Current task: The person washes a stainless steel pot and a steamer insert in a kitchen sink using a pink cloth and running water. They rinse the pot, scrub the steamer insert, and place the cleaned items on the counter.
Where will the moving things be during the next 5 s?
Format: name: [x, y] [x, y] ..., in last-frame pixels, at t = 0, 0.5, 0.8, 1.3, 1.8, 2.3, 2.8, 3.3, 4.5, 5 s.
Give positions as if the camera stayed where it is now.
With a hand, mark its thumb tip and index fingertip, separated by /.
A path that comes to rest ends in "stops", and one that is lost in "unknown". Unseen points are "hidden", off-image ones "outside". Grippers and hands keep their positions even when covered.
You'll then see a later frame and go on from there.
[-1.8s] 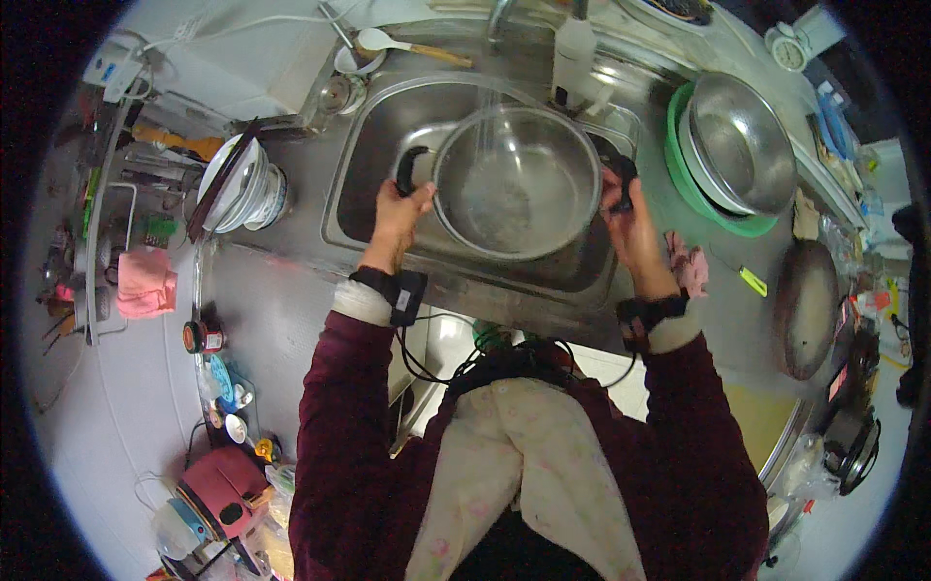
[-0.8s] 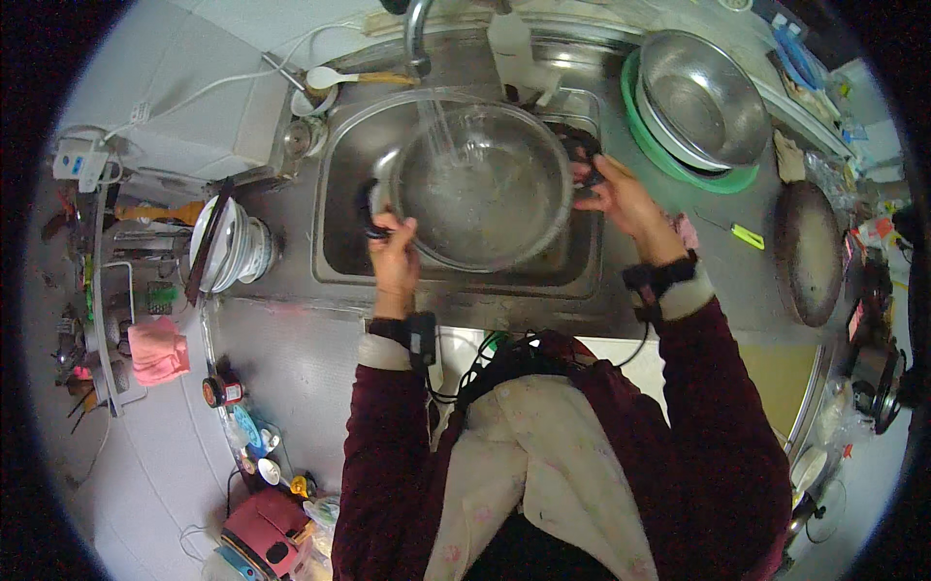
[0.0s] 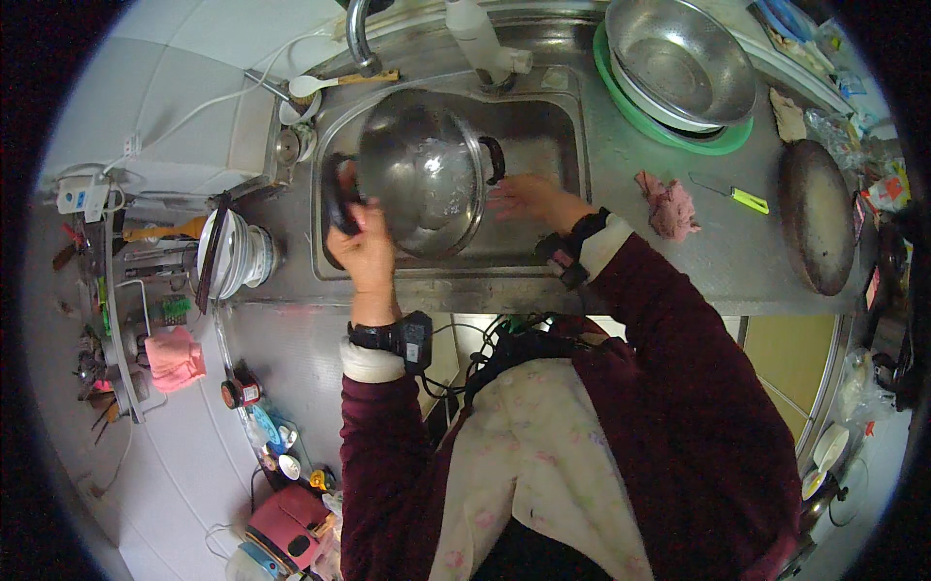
shiny steel pot with black handles: [419, 174] [486, 172] [502, 182] [501, 188] [462, 177] [322, 250] [328, 265] [327, 251] [511, 112] [453, 132]
left hand: [375, 201]/[368, 207] [506, 292]/[491, 303] [522, 331]/[513, 336] [503, 365]/[504, 362] [447, 336]/[456, 330] [252, 337]/[257, 362] [256, 339]/[263, 311] [218, 355]/[218, 314] [406, 296]/[383, 301] [383, 295]/[378, 272]
right hand: [504, 176]/[494, 179] [498, 165]/[486, 167] [528, 167]/[513, 169] [535, 174]/[521, 174] [510, 182]/[500, 180] [503, 154]/[492, 154] [467, 264]/[393, 224] [570, 257]/[494, 216] [665, 105]/[635, 93] [626, 74]/[585, 57]

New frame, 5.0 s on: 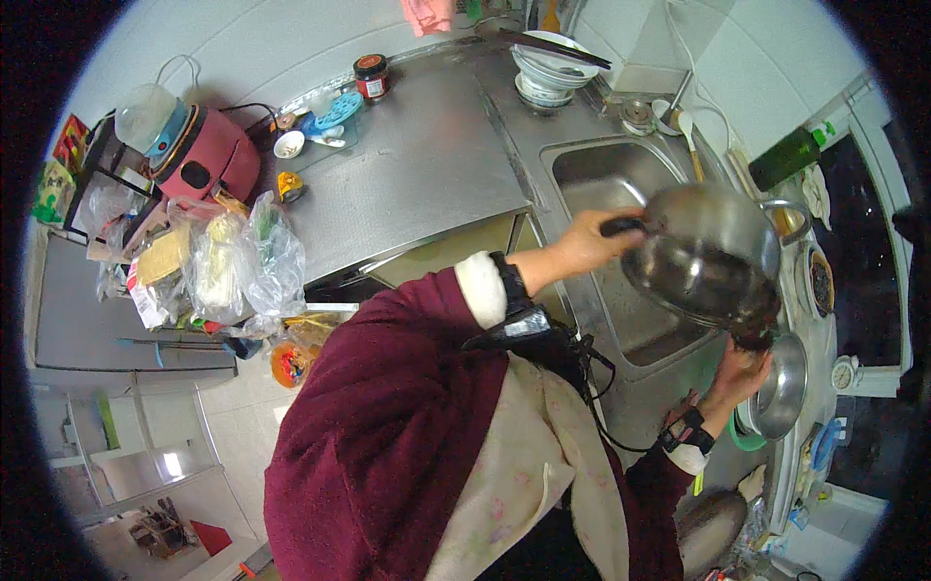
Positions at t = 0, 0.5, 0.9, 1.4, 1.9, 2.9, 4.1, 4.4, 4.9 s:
shiny steel pot with black handles: [704, 257] [423, 179] [366, 179] [460, 84] stops
left hand: [641, 240]/[641, 229] [347, 218]/[360, 219] [295, 228]/[298, 234] [344, 125]/[343, 116] [605, 245]/[618, 248] [542, 539]/[535, 531] outside outside outside
right hand: [771, 355]/[768, 329] [690, 328]/[696, 317] [693, 284]/[690, 261] [653, 333]/[661, 339] [404, 561]/[397, 563] [237, 551]/[230, 550] unknown

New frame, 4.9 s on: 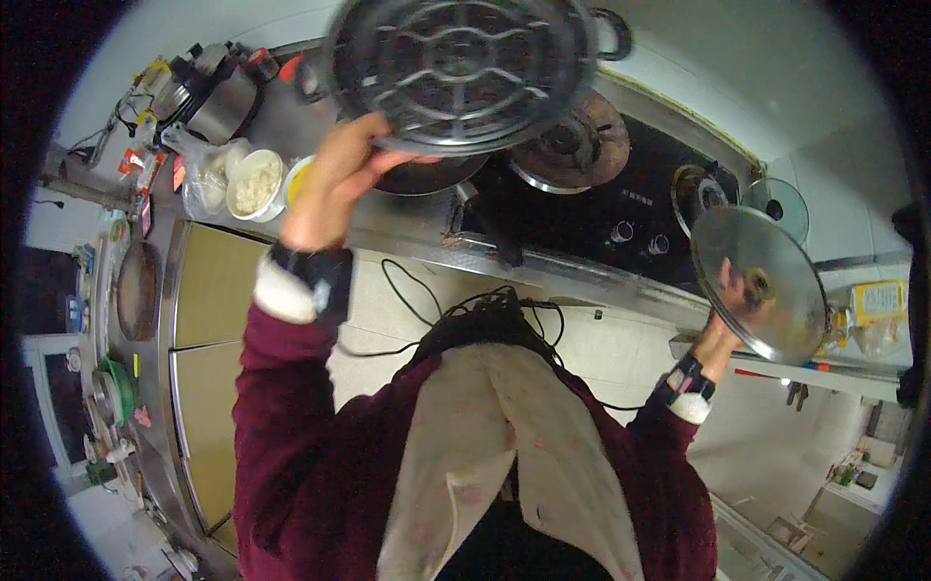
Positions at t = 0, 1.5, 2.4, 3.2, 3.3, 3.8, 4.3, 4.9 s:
stained steel steamer pot: [463, 65] [199, 472] [210, 467] [188, 477] [190, 475] [201, 465] [191, 475] [165, 477]
glass lid with knob: [758, 283] [277, 77] [269, 152] hidden hidden hidden hidden hidden
perforated steel steamer insert: [460, 55] [201, 470] [211, 467] [193, 471] [196, 463] [133, 424] [149, 363] [192, 400]
left hand: [388, 124]/[408, 119] [246, 489]/[244, 482] [256, 476]/[253, 476] [230, 483]/[224, 488] [233, 483]/[226, 485] [241, 472]/[242, 465] [234, 498]/[235, 493] [202, 502]/[198, 523]
right hand: [774, 293]/[764, 271] [283, 61]/[295, 28] [189, 266]/[193, 265] [217, 463]/[201, 455] [221, 457]/[202, 449] [148, 412]/[133, 405] [168, 360]/[156, 348] [212, 404]/[202, 393]

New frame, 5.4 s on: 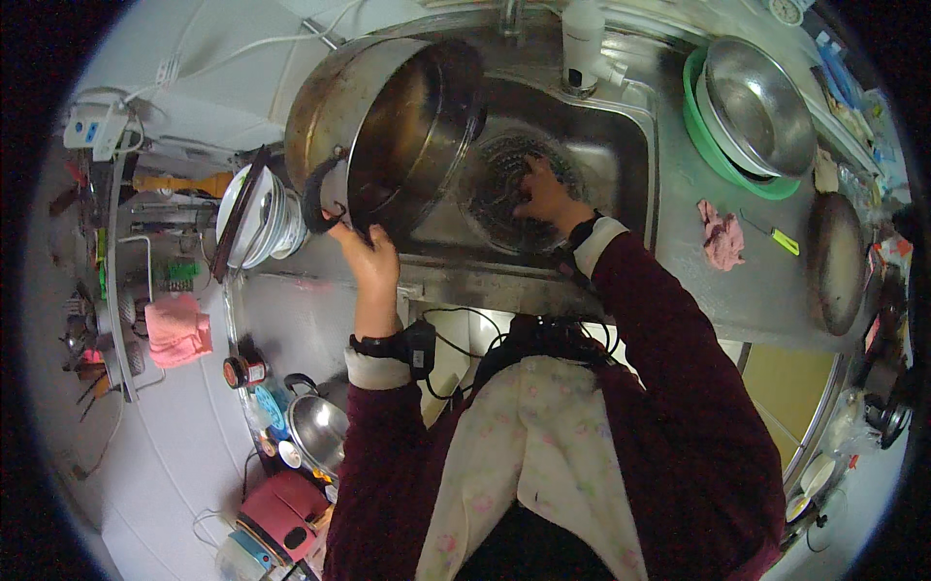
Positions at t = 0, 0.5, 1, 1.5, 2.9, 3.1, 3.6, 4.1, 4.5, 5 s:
stained steel steamer pot: [386, 142] [406, 128] [380, 160] [390, 197] [502, 162] [488, 158] [508, 166] stops
perforated steel steamer insert: [525, 193] [500, 187] [566, 154] [585, 144] [561, 159] [542, 162] [543, 169] [533, 160] [539, 152] [515, 135]
left hand: [375, 228]/[326, 204] [364, 223]/[303, 203] [356, 246]/[296, 231] [357, 271]/[295, 260] [475, 188]/[482, 191] [475, 196]/[476, 189] [464, 168]/[474, 166] [478, 178]/[484, 150] [472, 131]/[503, 132] [453, 120]/[482, 119]
right hand: [517, 216]/[526, 194] [507, 208]/[513, 188] [574, 141]/[557, 144] [589, 137]/[570, 143] [561, 165]/[576, 162] [543, 179]/[563, 168] [525, 177]/[551, 169] [530, 163]/[546, 129] [504, 156]/[511, 115] [478, 164]/[479, 155]

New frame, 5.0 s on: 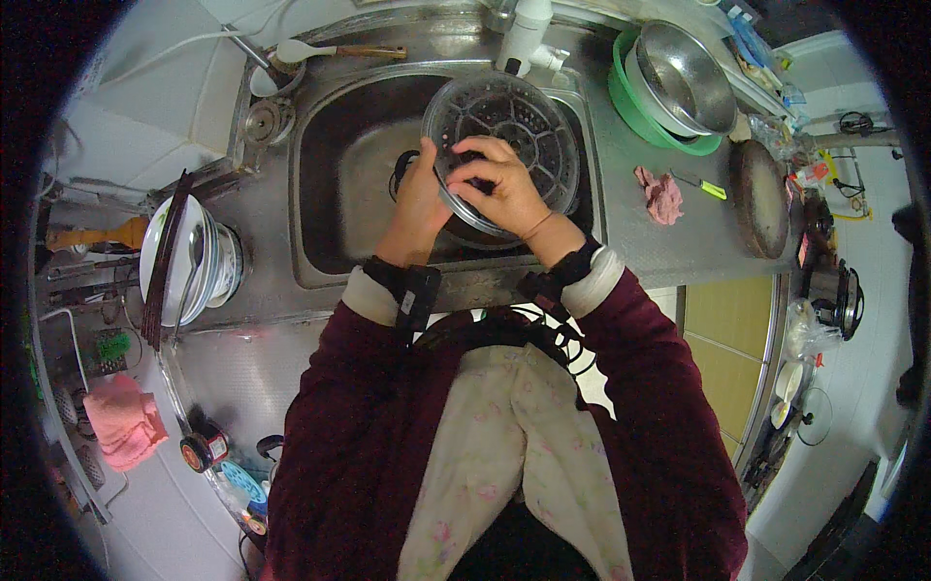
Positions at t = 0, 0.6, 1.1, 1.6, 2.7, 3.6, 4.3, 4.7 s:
perforated steel steamer insert: [500, 153] [488, 147] [490, 174] [481, 176] [480, 171] [496, 168] [462, 182] [465, 167]
small crumpled pink cloth: [660, 195] [660, 195] [660, 195] [660, 195] [660, 195] [500, 125] [415, 149] [405, 174]
left hand: [421, 140]/[454, 136] [413, 152]/[441, 138] [409, 147]/[444, 139] [427, 173]/[444, 155] [422, 172]/[444, 162] [449, 196]/[456, 164] [393, 163]/[416, 149] [379, 150]/[411, 139]
right hand: [464, 189]/[465, 179] [458, 170]/[459, 123] [439, 177]/[432, 131] [453, 172]/[448, 136] [458, 146]/[456, 111] [511, 134]/[528, 92] [420, 161]/[410, 141] [416, 180]/[396, 165]

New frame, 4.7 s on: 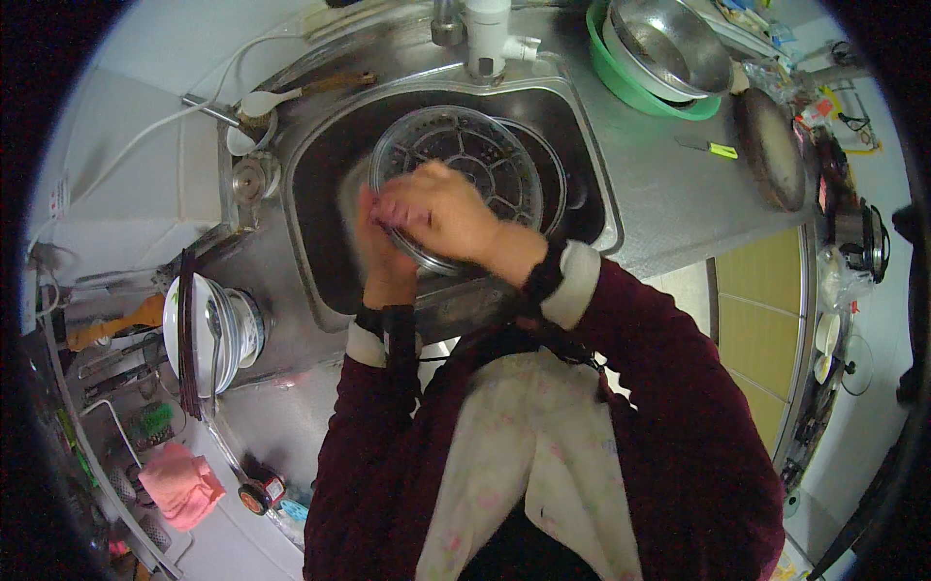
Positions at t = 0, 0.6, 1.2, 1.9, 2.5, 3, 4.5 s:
perforated steel steamer insert: [457, 189] [450, 183] [472, 205] [469, 183] [458, 194] [469, 185] [434, 173]
small crumpled pink cloth: [396, 212] [436, 118] [426, 171] [411, 189] [460, 121] [441, 159] [529, 186]
left hand: [365, 191]/[394, 174] [405, 220]/[421, 187] [445, 224]/[432, 181] [427, 211]/[417, 177] [422, 191]/[425, 180] [429, 194]/[425, 185] [385, 198]/[386, 192]
right hand: [409, 214]/[385, 205] [434, 139]/[409, 120] [423, 160]/[414, 150] [404, 184]/[399, 173] [448, 118]/[450, 110] [421, 160]/[419, 150] [513, 146]/[514, 155]

